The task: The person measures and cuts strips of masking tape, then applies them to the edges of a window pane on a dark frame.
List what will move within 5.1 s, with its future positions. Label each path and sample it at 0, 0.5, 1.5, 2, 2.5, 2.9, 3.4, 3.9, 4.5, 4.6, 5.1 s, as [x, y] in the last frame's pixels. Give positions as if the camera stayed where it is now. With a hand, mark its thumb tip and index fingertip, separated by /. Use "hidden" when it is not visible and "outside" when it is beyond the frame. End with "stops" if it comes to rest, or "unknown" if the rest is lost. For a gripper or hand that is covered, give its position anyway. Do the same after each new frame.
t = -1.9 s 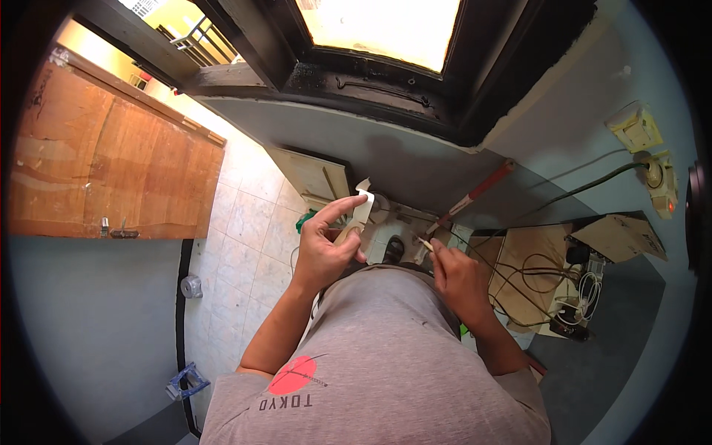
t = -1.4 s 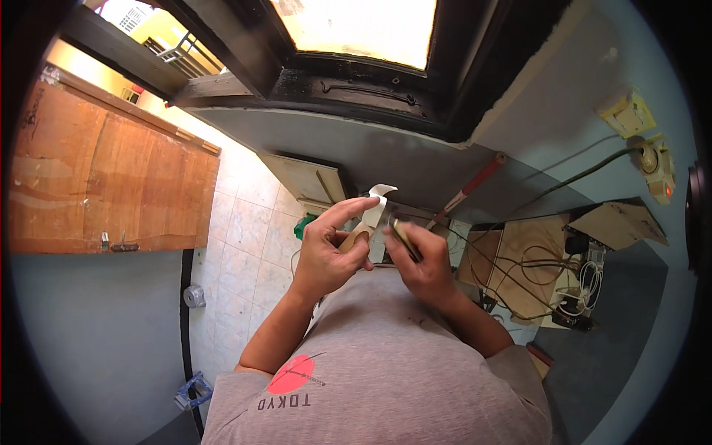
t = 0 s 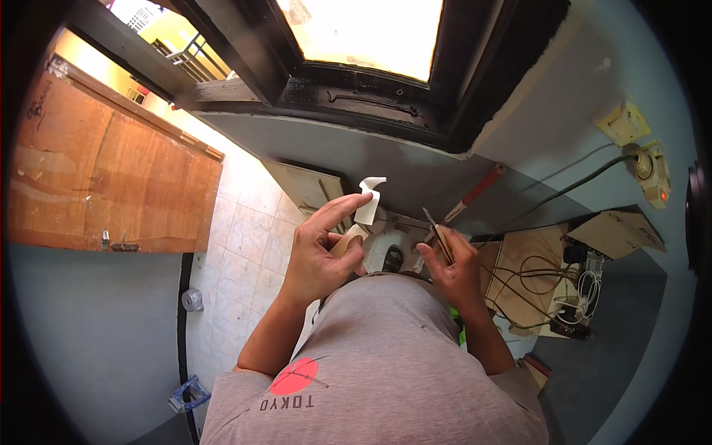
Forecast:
masking tape roll: [348, 240] [360, 265] [190, 200] [170, 115] [178, 109] stops
strip of masking tape: [369, 199] [390, 234] [447, 187] [336, 192] [316, 201] [261, 185] [274, 200] [312, 206] [377, 225] [379, 222] [406, 208]
utility knife: [438, 236] [427, 231] [477, 205] [358, 198] [332, 210] [286, 190] [296, 187] [532, 271] [580, 266] [582, 265] hidden
left hand: [356, 242]/[369, 196] [367, 267]/[391, 228] [208, 204]/[181, 179] [183, 119]/[160, 100] [193, 115]/[173, 91] [208, 167]/[216, 149] [265, 216]/[267, 209] [305, 219]/[316, 208] [365, 239]/[381, 215] [367, 238]/[381, 212] [403, 225]/[398, 168]
right hand: [422, 246]/[432, 228] [402, 226]/[404, 211] [442, 195]/[447, 197] [338, 195]/[342, 194] [321, 210]/[320, 203] [271, 197]/[269, 189] [269, 202]/[281, 194] [524, 271]/[532, 269] [575, 267]/[580, 266] [573, 268]/[579, 267] [470, 249]/[475, 219]

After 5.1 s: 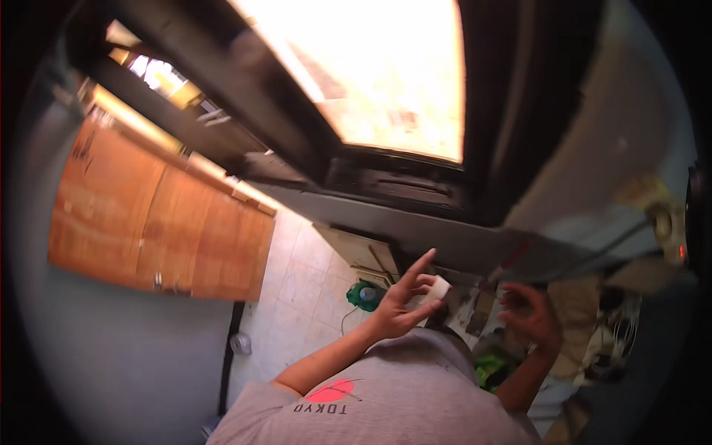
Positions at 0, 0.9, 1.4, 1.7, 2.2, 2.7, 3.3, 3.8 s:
strip of masking tape: [438, 289] [355, 272] [360, 249] [361, 283] [335, 285] [320, 253] [331, 237] [319, 260]
left hand: [436, 304]/[431, 254] [357, 290]/[356, 266] [349, 269]/[350, 263] [348, 289]/[349, 285] [330, 285]/[332, 284] [313, 247]/[318, 247] [318, 261]/[321, 257] [323, 267]/[322, 261]
right hand: [500, 316]/[505, 287] [362, 289]/[358, 260] [356, 216]/[359, 190] [336, 149]/[322, 104] [354, 140]/[338, 103] [313, 263]/[299, 234] [355, 223]/[337, 231] [309, 273]/[318, 240]

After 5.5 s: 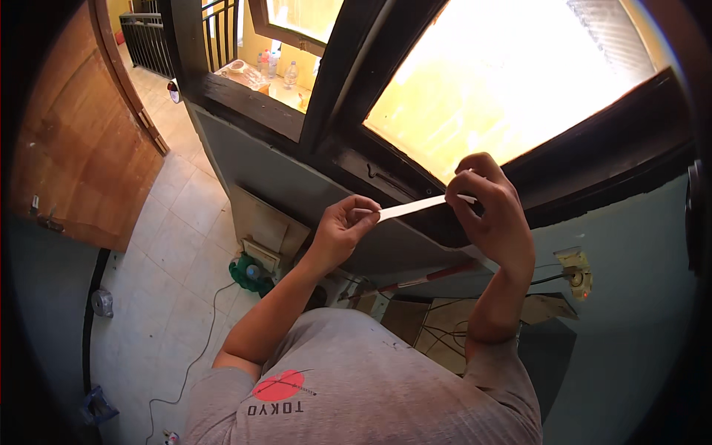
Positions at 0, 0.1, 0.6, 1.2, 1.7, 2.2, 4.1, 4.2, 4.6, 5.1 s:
strip of masking tape: [412, 207] [410, 189] [408, 126] [396, 117] [391, 117] [392, 116] [388, 115] [388, 115] [387, 114] [377, 113]
left hand: [376, 216]/[378, 209] [378, 203]/[378, 193] [383, 140]/[382, 136] [382, 129]/[384, 131] [378, 128]/[375, 138] [377, 128]/[382, 134] [368, 126]/[376, 135] [368, 126]/[376, 134] [368, 125]/[374, 132] [382, 137]/[385, 143]
right hand: [455, 197]/[457, 193] [451, 181]/[452, 176] [437, 122]/[430, 109] [413, 108]/[405, 100] [411, 111]/[404, 101] [403, 108]/[397, 100] [398, 106]/[393, 99] [398, 106]/[393, 99] [401, 106]/[392, 96] [403, 108]/[397, 100]

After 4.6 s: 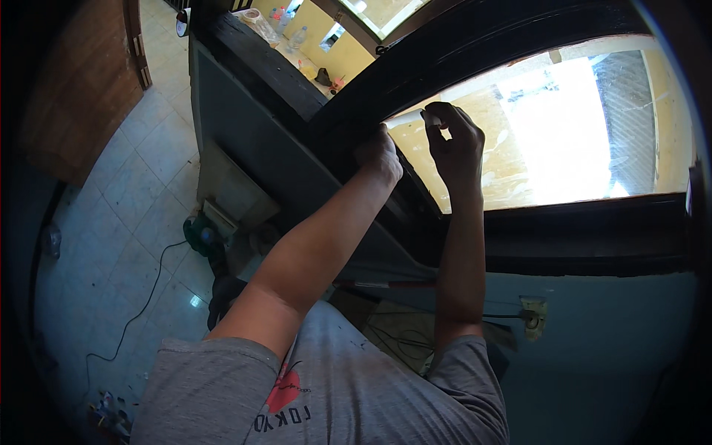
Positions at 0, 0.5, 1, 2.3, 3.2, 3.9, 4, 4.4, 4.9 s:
left hand: [376, 120]/[379, 129] [388, 137]/[389, 144] [399, 143]/[379, 129] [415, 169]/[389, 134] [398, 169]/[381, 127] [394, 170]/[381, 123] [396, 172]/[381, 123] [399, 171]/[382, 122] [393, 175]/[382, 121]
right hand: [431, 121]/[428, 108] [433, 123]/[432, 113] [434, 124]/[432, 118] [436, 108]/[438, 94] [439, 111]/[443, 103] [438, 112]/[443, 100] [437, 112]/[442, 101] [436, 104]/[437, 97] [441, 102]/[443, 99]

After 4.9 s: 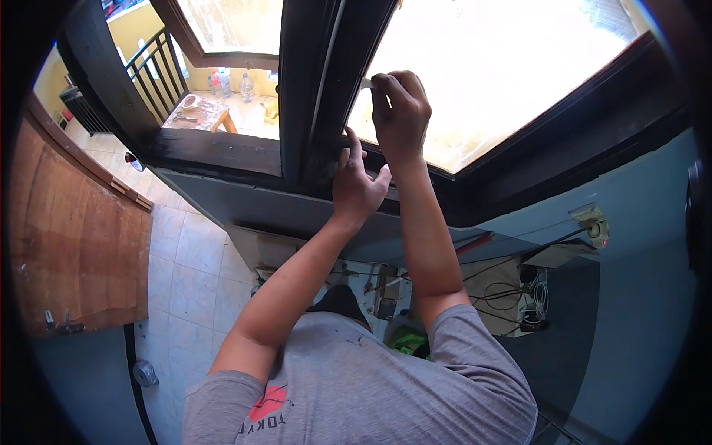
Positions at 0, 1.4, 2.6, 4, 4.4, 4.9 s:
strip of masking tape: [358, 107] [362, 103] [370, 103] [380, 94] [370, 100] [370, 100]
left hand: [386, 169]/[345, 129] [386, 168]/[346, 127] [384, 172]/[343, 129] [383, 169]/[352, 139] [397, 239]/[383, 185] [344, 332]/[344, 290]
right hand: [376, 83]/[375, 80] [374, 81]/[376, 80] [372, 83]/[373, 84] [362, 102]/[379, 93] [358, 145]/[353, 110] [356, 161]/[344, 130]

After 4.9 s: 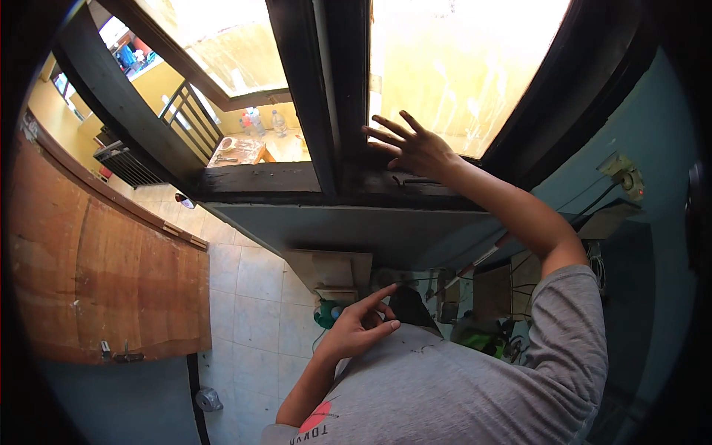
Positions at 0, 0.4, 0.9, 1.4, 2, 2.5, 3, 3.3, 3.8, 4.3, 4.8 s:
left hand: [396, 326]/[393, 287] [378, 330]/[369, 297] [383, 324]/[374, 295] [386, 318]/[379, 288] [376, 317]/[368, 292] [375, 314]/[368, 290] [368, 319]/[360, 294] [366, 320]/[358, 295] [370, 322]/[360, 299] [252, 291]/[243, 277] [203, 209]/[194, 203]
right hand: [387, 167]/[368, 141] [382, 167]/[372, 144] [383, 170]/[368, 142] [384, 168]/[368, 142] [387, 171]/[372, 144] [383, 172]/[367, 142] [387, 170]/[368, 138] [391, 159]/[369, 132] [382, 129]/[370, 82] [455, 147]/[477, 95] [525, 203]/[525, 185]

